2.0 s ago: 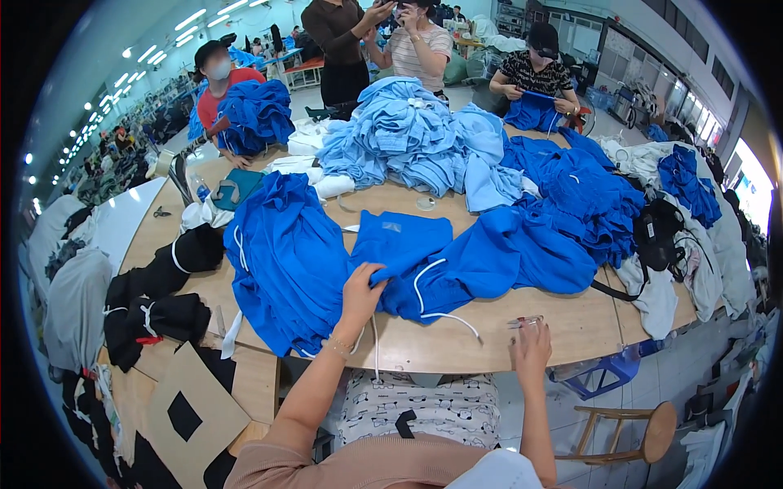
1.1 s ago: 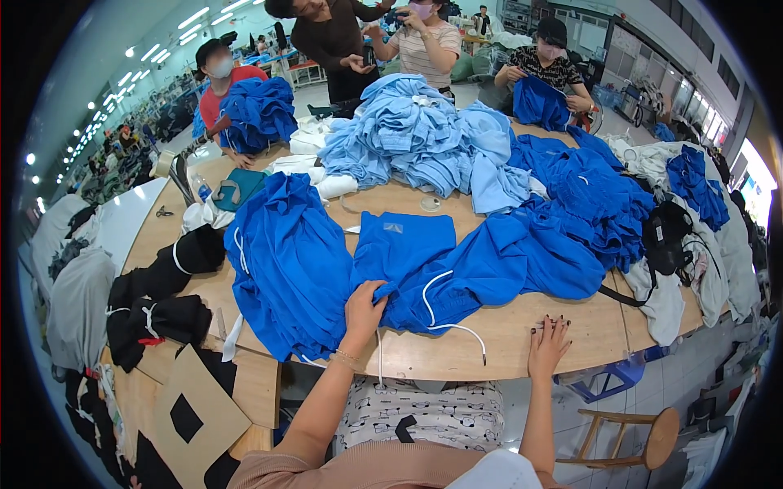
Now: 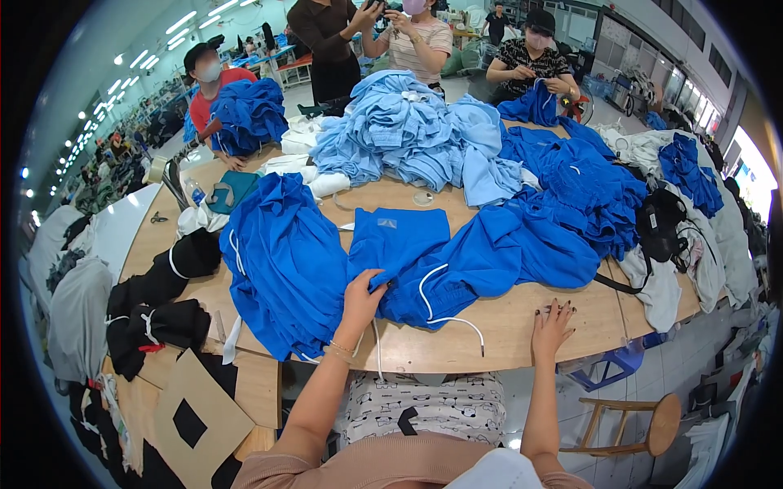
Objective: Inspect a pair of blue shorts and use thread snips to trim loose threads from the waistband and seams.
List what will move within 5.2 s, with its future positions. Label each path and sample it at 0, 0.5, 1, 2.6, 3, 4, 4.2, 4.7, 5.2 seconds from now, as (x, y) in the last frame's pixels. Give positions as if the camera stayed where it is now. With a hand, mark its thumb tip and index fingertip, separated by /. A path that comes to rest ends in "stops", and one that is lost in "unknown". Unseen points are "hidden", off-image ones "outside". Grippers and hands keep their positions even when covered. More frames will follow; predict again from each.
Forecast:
blue shorts with white drawstring: (410, 263) (442, 201) (440, 239) (434, 195) (440, 295) (445, 292) (446, 286) (447, 261) (445, 277)
left hand: (386, 287)/(384, 275) (431, 87)/(423, 67) (337, 91)/(343, 93) (360, 146)/(366, 134) (392, 328)/(397, 324) (377, 283)/(387, 257) (374, 279)/(388, 241) (423, 215)/(409, 185) (371, 266)/(364, 258)
right hand: (538, 318)/(553, 301) (520, 228)/(521, 205) (580, 182)/(565, 162) (588, 147)/(585, 137) (521, 354)/(523, 343) (497, 247)/(489, 255) (497, 243)/(491, 247) (459, 148)/(448, 142) (534, 249)/(528, 244)

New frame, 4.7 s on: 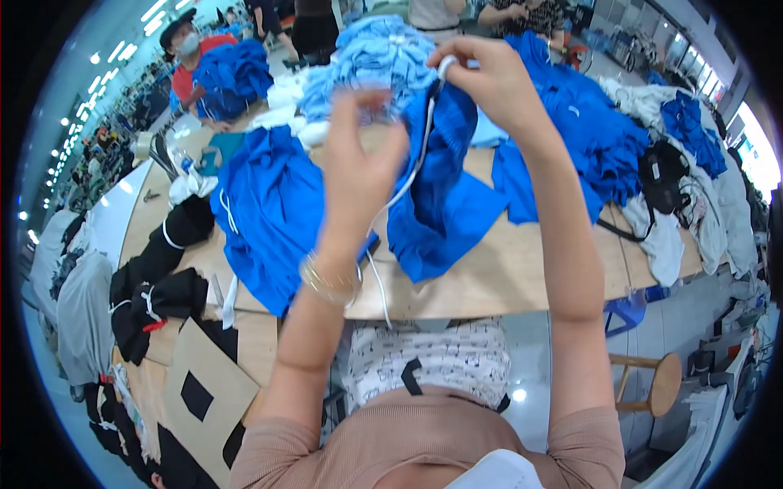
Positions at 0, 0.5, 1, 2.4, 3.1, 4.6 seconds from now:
blue shorts with white drawstring: (438, 189) (439, 212) (442, 230) (435, 254) (439, 261) (438, 269)
left hand: (408, 138)/(391, 107) (361, 206)/(353, 198) (422, 191)/(418, 181) (399, 215)/(393, 206) (397, 232)/(403, 228) (415, 224)/(424, 239)
right hand: (445, 68)/(431, 64) (534, 180)/(526, 174) (426, 248)/(456, 196) (458, 236)/(451, 228) (455, 240)/(448, 233) (454, 238)/(443, 239)

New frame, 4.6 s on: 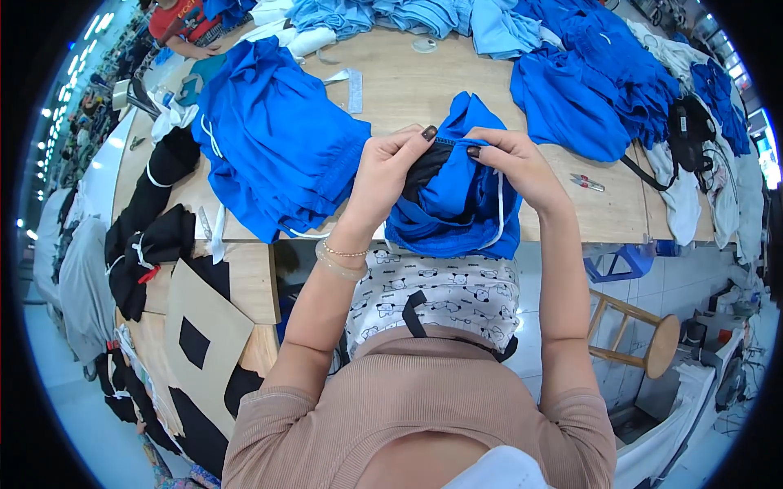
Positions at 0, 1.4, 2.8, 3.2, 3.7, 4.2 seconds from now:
blue shorts with white drawstring: (455, 189) (457, 166) (455, 159) (459, 180) (456, 182) (465, 175)
left hand: (430, 135)/(440, 153) (410, 142)/(408, 101) (444, 107)/(444, 84) (465, 149)/(462, 140) (468, 156)/(466, 155) (454, 149)/(490, 134)
right hand: (476, 155)/(462, 155) (514, 136)/(495, 118) (500, 116)/(492, 114) (505, 105)/(496, 108) (495, 117)/(486, 130) (504, 152)/(485, 130)

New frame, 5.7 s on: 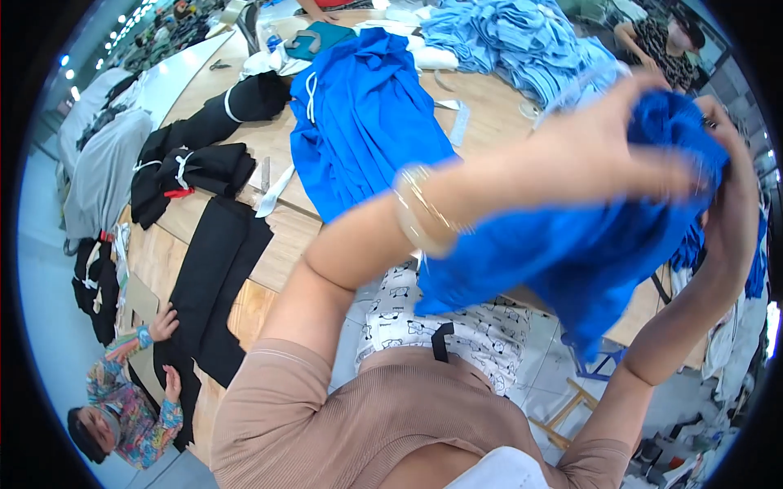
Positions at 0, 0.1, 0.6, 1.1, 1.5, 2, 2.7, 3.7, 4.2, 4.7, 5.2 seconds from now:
blue shorts with white drawstring: (587, 244) (589, 238) (440, 67) (371, 141) (369, 138) (389, 136) (384, 137) (392, 127) stops
blue shorts with white drawstring: hidden hidden hidden hidden hidden hidden (623, 197) (518, 206) (522, 178) (535, 200) (538, 196)
crumpled blue shorts: hidden hidden hidden hidden hidden hidden (662, 202) (612, 210) (622, 222) stops
left hand: (659, 187)/(661, 88) (661, 202)/(649, 92) unknown
right hand: (726, 136)/(702, 114) (734, 151)/(702, 111) (435, 37)/(435, 23) (376, 124)/(373, 96) (421, 123)/(411, 101) (385, 211)/(383, 176) (638, 182)/(645, 170) (584, 215)/(592, 197) (599, 260)/(610, 252) (621, 276)/(629, 263) (575, 233)/(578, 219)

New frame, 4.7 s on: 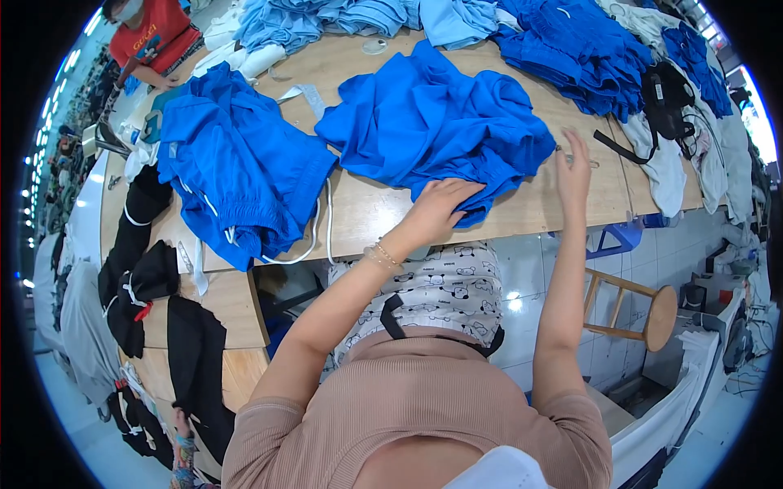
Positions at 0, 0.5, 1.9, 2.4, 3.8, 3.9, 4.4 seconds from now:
blue shorts with white drawstring: (410, 134) (394, 134) (400, 172) (406, 176) (398, 191) (387, 191) (408, 202)
left hand: (461, 216)/(477, 186) (366, 144)/(371, 130) (354, 95)/(355, 95) (418, 172)/(391, 128) (339, 133)/(353, 132) (297, 141)/(305, 141) (393, 161)/(394, 141)
right hand: (556, 156)/(559, 138) (467, 145)/(461, 128) (416, 138)/(410, 137) (405, 141)/(405, 145) (412, 142)/(402, 142) (418, 151)/(419, 135) (428, 181)/(443, 164)

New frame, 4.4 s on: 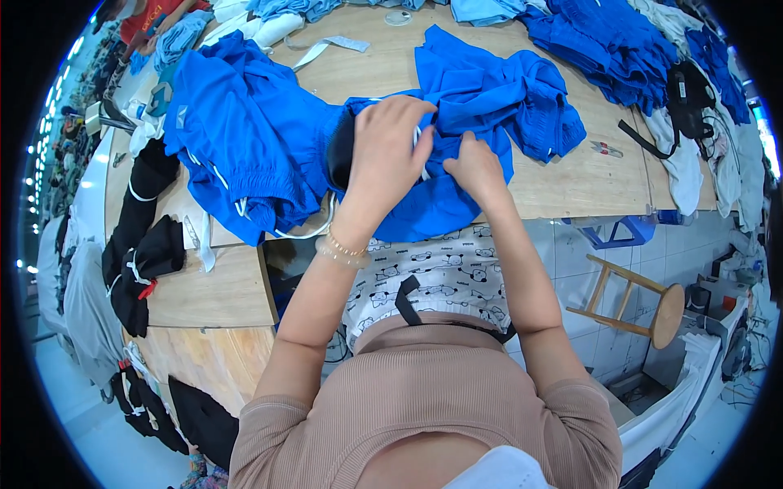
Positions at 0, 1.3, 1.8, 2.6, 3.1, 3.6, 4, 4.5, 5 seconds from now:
blue shorts with white drawstring: (434, 177) (476, 148) (466, 150) (461, 165) (460, 165) (445, 137) (439, 143) (457, 83) (442, 81)
left hand: (424, 132)/(427, 111) (392, 138)/(419, 99) (431, 96)/(435, 36) (438, 83)/(460, 74) (433, 91)/(459, 88) (443, 41)/(456, 6) (451, 75)/(495, 13) (411, 29)/(401, 15) outside
right hand: (453, 158)/(470, 141) (572, 70)/(558, 39) (532, 68)/(534, 63) (511, 70)/(497, 74) (505, 68)/(489, 70) (493, 104)/(497, 90) (512, 50)/(481, 41) (550, 18)/outside (487, 39)/(512, 24)

